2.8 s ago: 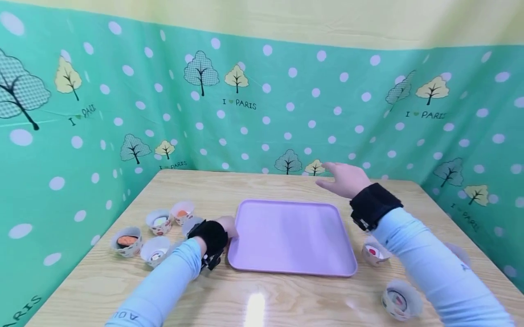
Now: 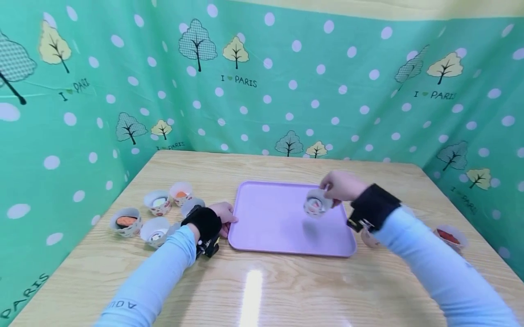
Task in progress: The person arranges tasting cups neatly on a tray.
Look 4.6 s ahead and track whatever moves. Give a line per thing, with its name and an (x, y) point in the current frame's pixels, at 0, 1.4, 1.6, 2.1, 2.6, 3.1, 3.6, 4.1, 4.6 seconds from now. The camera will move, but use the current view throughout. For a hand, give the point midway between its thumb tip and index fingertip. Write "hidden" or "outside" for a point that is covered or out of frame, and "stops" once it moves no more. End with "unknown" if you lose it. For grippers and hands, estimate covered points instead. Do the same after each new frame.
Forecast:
patterned cup with pink-centered sushi roll: (317, 203) (251, 189) stops
right hand: (321, 198) (258, 184) (257, 185) (257, 188) (256, 188) (262, 171) (301, 160) (346, 173) (359, 191)

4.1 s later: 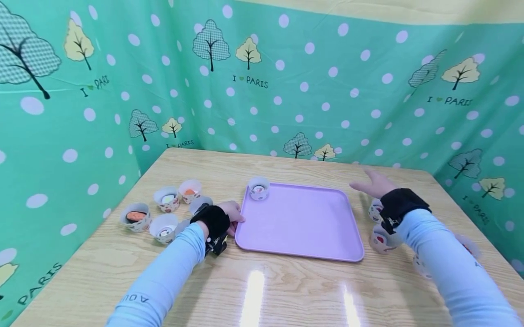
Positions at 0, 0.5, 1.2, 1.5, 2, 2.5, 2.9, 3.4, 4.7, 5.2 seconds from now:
patterned cup with red-centered sushi roll: (376, 210) (376, 210) (376, 210) (376, 210) (381, 212) (381, 212) (380, 212) (376, 207) (286, 188) (280, 191)
right hand: (357, 177) (370, 195) (373, 206) (374, 205) (375, 210) (375, 211) (375, 211) (370, 205) (279, 186) (275, 186)

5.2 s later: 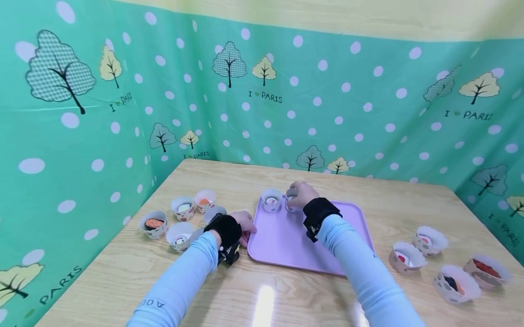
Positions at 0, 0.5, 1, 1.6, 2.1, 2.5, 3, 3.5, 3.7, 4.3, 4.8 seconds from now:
right hand: (288, 197) (287, 199) (288, 198) (287, 198) (289, 197) (293, 194) (336, 207) (390, 234) (395, 242) (405, 252) (407, 253)

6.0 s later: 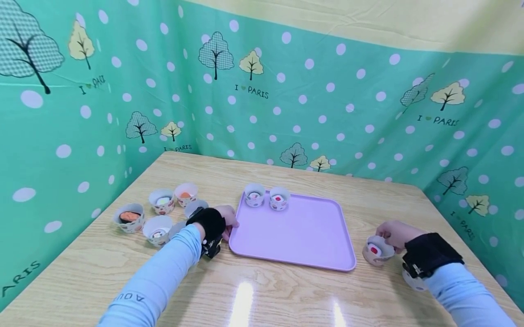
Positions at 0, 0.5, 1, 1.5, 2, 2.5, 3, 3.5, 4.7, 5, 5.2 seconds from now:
brownish cup with red-centered sushi roll: (377, 251) (367, 233) (322, 206) (306, 198) (307, 201) stops
right hand: (384, 245) (376, 230) (332, 204) (315, 198) (316, 201) (314, 201) (314, 201) (314, 201) (383, 204) (417, 233) (419, 246)

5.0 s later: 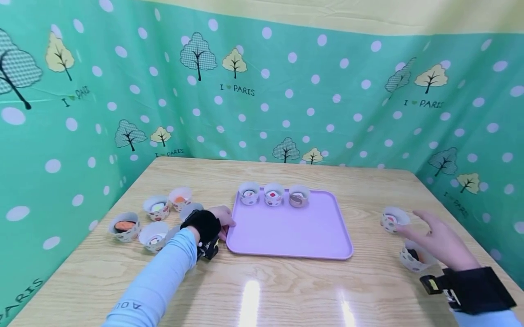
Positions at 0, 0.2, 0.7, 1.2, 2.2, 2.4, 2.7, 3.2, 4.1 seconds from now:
patterned cup with black and orange sushi: (416, 257) (416, 257) (415, 255) (415, 255) (413, 255) (411, 245) (384, 217) (338, 187) (322, 197)
right hand: (407, 220) (410, 232) (405, 244) (404, 250) (404, 249) (400, 239) (372, 214) (330, 187) (314, 195)

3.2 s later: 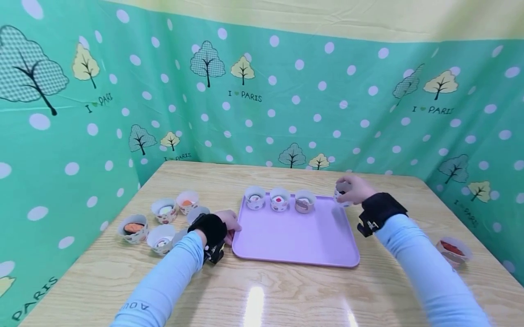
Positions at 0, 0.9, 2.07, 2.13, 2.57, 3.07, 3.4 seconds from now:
patterned cup with black and orange sushi: (344, 193) (328, 202) stops
right hand: (336, 192) (320, 200) (321, 200) (321, 200) (320, 200) (328, 187) (355, 186)

